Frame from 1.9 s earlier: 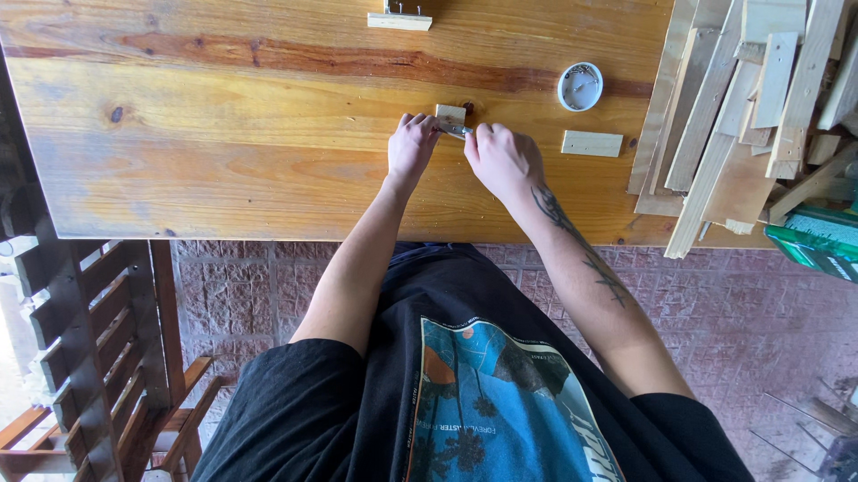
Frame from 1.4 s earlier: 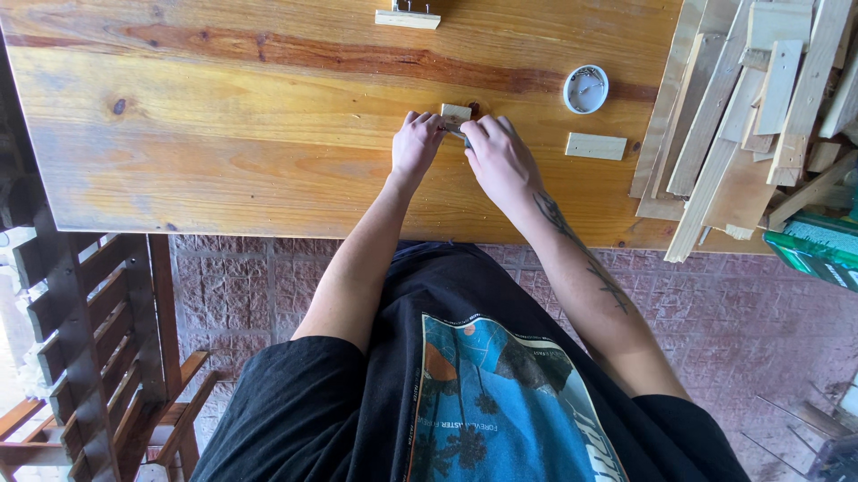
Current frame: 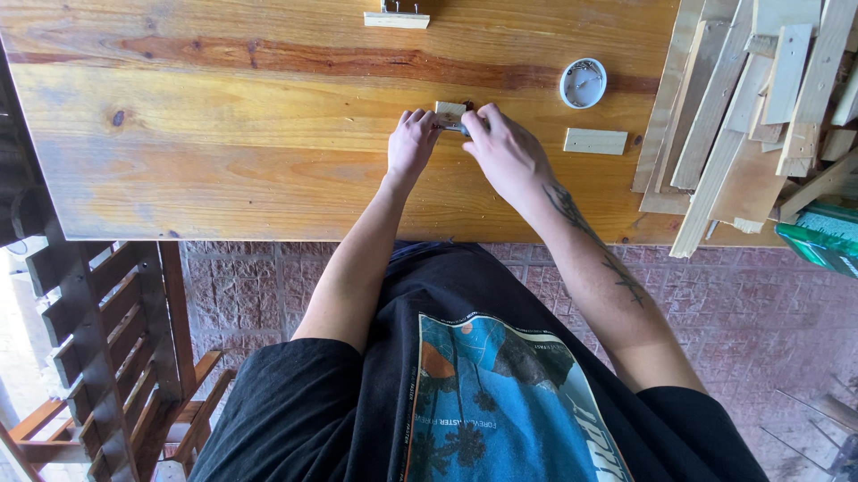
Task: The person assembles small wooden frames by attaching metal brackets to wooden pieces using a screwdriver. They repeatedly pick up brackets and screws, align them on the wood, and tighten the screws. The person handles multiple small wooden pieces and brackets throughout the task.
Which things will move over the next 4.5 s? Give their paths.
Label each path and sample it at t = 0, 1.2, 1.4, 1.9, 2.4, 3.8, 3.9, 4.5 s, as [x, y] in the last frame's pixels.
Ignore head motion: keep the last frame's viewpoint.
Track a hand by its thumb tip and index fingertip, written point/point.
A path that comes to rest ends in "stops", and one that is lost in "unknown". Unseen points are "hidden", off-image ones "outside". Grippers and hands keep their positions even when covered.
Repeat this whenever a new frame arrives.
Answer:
green and black screwdriver: [463, 129] [465, 128] [469, 124] [480, 120] [476, 131] [486, 133] [475, 131] [434, 136]
metal L-bracket: [448, 126] [448, 127] [449, 127] [453, 127] [461, 122] hidden hidden [423, 127]
left hand: [439, 132]/[434, 126] [441, 130]/[435, 125] [441, 131]/[434, 125] [442, 127]/[434, 120] [457, 121]/[454, 124] [513, 86]/[519, 85] [491, 95]/[500, 92] [419, 133]/[422, 129]
right hand: [466, 139]/[470, 123] [466, 136]/[466, 122] [471, 123]/[479, 108] [479, 114]/[505, 82] [481, 131]/[489, 126] [501, 111]/[507, 138] [484, 116]/[498, 147] [443, 135]/[442, 138]

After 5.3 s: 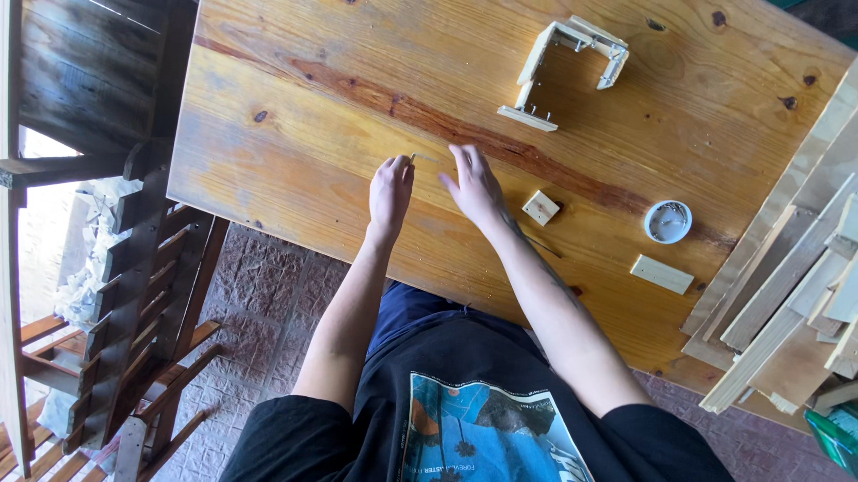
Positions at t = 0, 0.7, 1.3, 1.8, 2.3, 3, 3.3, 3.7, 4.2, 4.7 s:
small wooden block: [540, 208] [540, 208] [540, 208] [540, 208] [540, 208] [636, 267] [677, 281] [666, 275] stops
metal L-bracket: [412, 159] [398, 26] [393, 18] stops
small wooden block with metal bracket: [613, 68] [613, 68] [613, 68] [613, 68] [613, 68] [613, 68] [613, 68] [613, 68] [613, 68] [587, 127]
left hand: [409, 167]/[409, 166] [387, 30]/[385, 37] [433, 174]/[435, 159] [509, 251]/[525, 236] [545, 237]/[582, 186] [598, 257]/[631, 236] [638, 287]/[672, 275] [639, 278]/[674, 267] [542, 199]/[565, 182] [507, 239]/[519, 225]
right hand: [441, 174]/[451, 149] [425, 34]/[418, 35] [464, 199]/[468, 195] [500, 316]/[507, 295] [563, 262]/[575, 244] [633, 278]/[655, 282] [671, 293]/[700, 301] [667, 287]/[702, 298] [612, 209]/[642, 199] [621, 63]/[621, 47]

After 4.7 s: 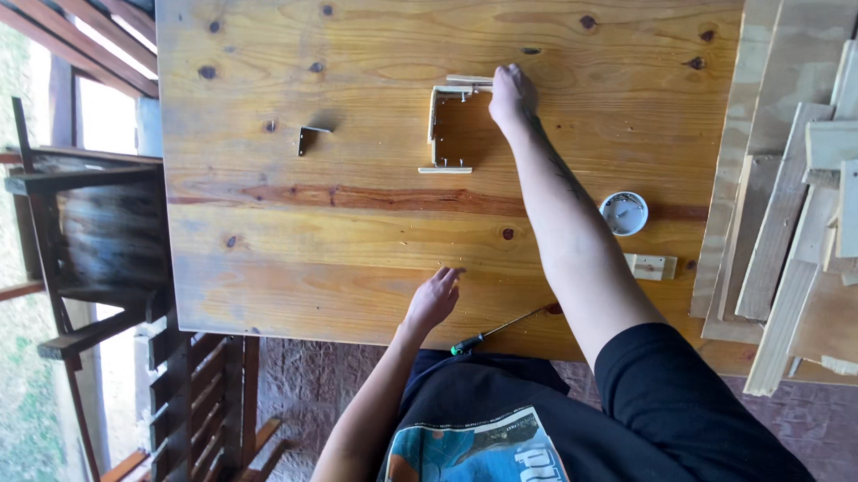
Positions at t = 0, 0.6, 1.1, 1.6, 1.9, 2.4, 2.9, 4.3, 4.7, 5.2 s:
green and black screwdriver: [491, 333] [491, 333] [491, 333] [491, 333] [491, 333] [491, 333] [491, 333] [517, 281] [515, 278] [524, 278]
rectangular wooden slat: [473, 79] [504, 194] [475, 257] [454, 251] [455, 257] [455, 261] [482, 266] stops
small wooden block with metal bracket: [495, 166] [487, 232] [451, 281] [449, 281] [453, 278] [455, 283] [450, 273] [457, 262] stops
left hand: [456, 287]/[464, 271] [463, 263]/[454, 247] [459, 281]/[450, 268] [455, 285]/[446, 259] [461, 278]/[447, 261] [457, 279]/[447, 260] [472, 311]/[475, 298] [488, 301]/[472, 276] stops
right hand: [504, 99]/[499, 86] [489, 227]/[504, 214] [458, 281]/[463, 284] [456, 283]/[467, 264] [468, 279]/[470, 257] [461, 267]/[468, 262] [491, 275]/[487, 288] [510, 290]/[523, 290] [507, 287]/[520, 286] [517, 285]/[531, 286]

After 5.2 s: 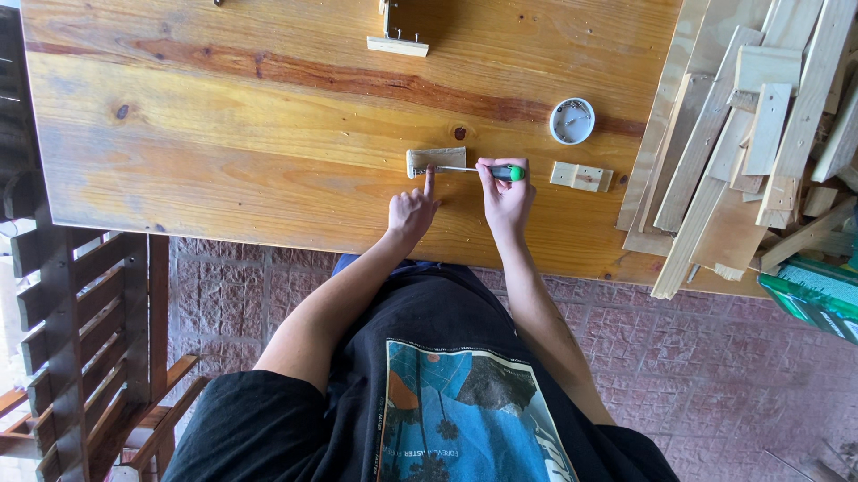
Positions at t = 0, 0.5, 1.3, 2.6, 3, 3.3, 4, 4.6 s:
green and black screwdriver: [483, 170] [468, 174] [449, 177] [447, 174] [452, 177] [455, 175] [458, 164] [458, 164]
small wooden block with metal bracket: [412, 163] [410, 159] [413, 151] [413, 150] [414, 150] [414, 149] [434, 139] [435, 139]
right hand: [480, 164]/[495, 165] [465, 174]/[492, 157] [458, 187]/[468, 178] [453, 179]/[460, 166] [456, 186]/[461, 177] [455, 180]/[463, 162] [468, 176]/[473, 161] [466, 175]/[472, 161]

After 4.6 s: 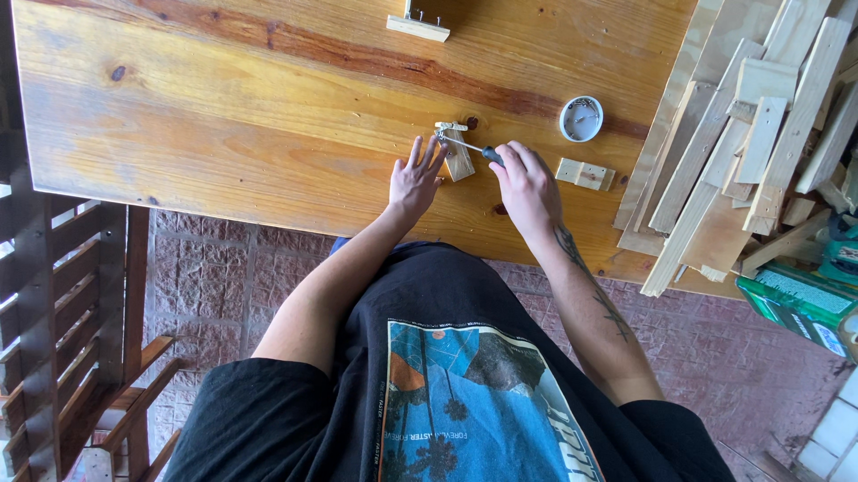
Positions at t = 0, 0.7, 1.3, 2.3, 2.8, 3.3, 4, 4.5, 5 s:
green and black screwdriver: [485, 151] [476, 147] [480, 146] [474, 150] [471, 146] [468, 151] [469, 147] [483, 149] [524, 169]
right hand: [492, 163]/[499, 150] [476, 145]/[493, 143] [487, 140]/[501, 145] [470, 147]/[495, 145] [482, 153]/[472, 138] [465, 158]/[471, 138] [473, 154]/[474, 151] [489, 160]/[492, 155] [535, 184]/[536, 181]

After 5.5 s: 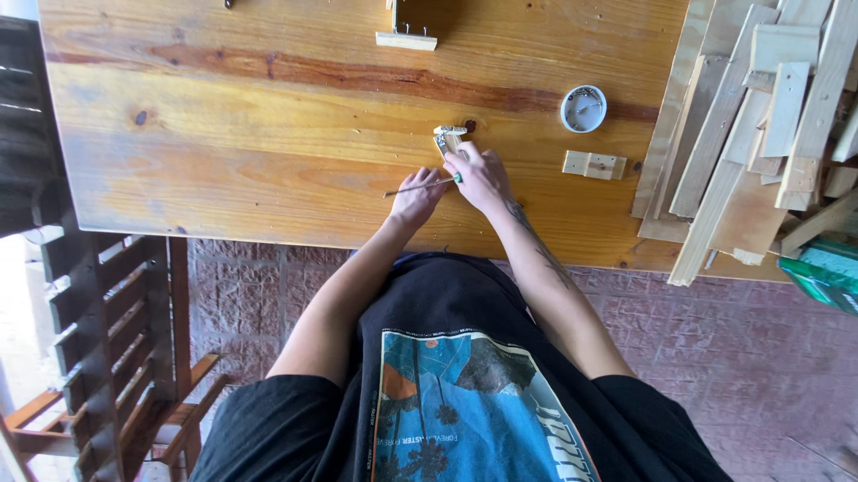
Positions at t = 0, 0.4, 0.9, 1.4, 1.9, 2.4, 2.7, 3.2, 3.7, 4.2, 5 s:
green and black screwdriver: [440, 182] [425, 176] [521, 167] [597, 120] [503, 188] [623, 138] [609, 146] [493, 155] [479, 157] [604, 160] [557, 220]
rectangular wooden slat: [453, 145] [455, 145] [461, 158] [461, 158] [461, 158] [465, 157] [468, 162] [462, 158] [484, 159] [622, 170] [635, 168]
small wooden block with metal bracket: [449, 131] [450, 131] [453, 131] [453, 131] [453, 131] [453, 131] [458, 132] [415, 142] [391, 180] [438, 180] [449, 160]
left hand: [442, 191]/[442, 187] [418, 205]/[428, 193] [432, 204]/[434, 207] [462, 208]/[464, 181] [487, 214]/[500, 187] [475, 197]/[488, 166] [462, 152]/[465, 112] [422, 149]/[414, 136] [399, 187]/[388, 176] [445, 189]/[435, 169] [453, 172]/[443, 150]
right hand: [446, 165]/[443, 157] [432, 159]/[433, 140] [516, 167]/[518, 165] [582, 122]/[568, 144] [479, 212]/[485, 207] [594, 135]/[590, 139] [588, 147]/[567, 147] [471, 177]/[491, 161] [483, 179]/[493, 152] [608, 188]/[612, 161] [559, 230]/[570, 224]

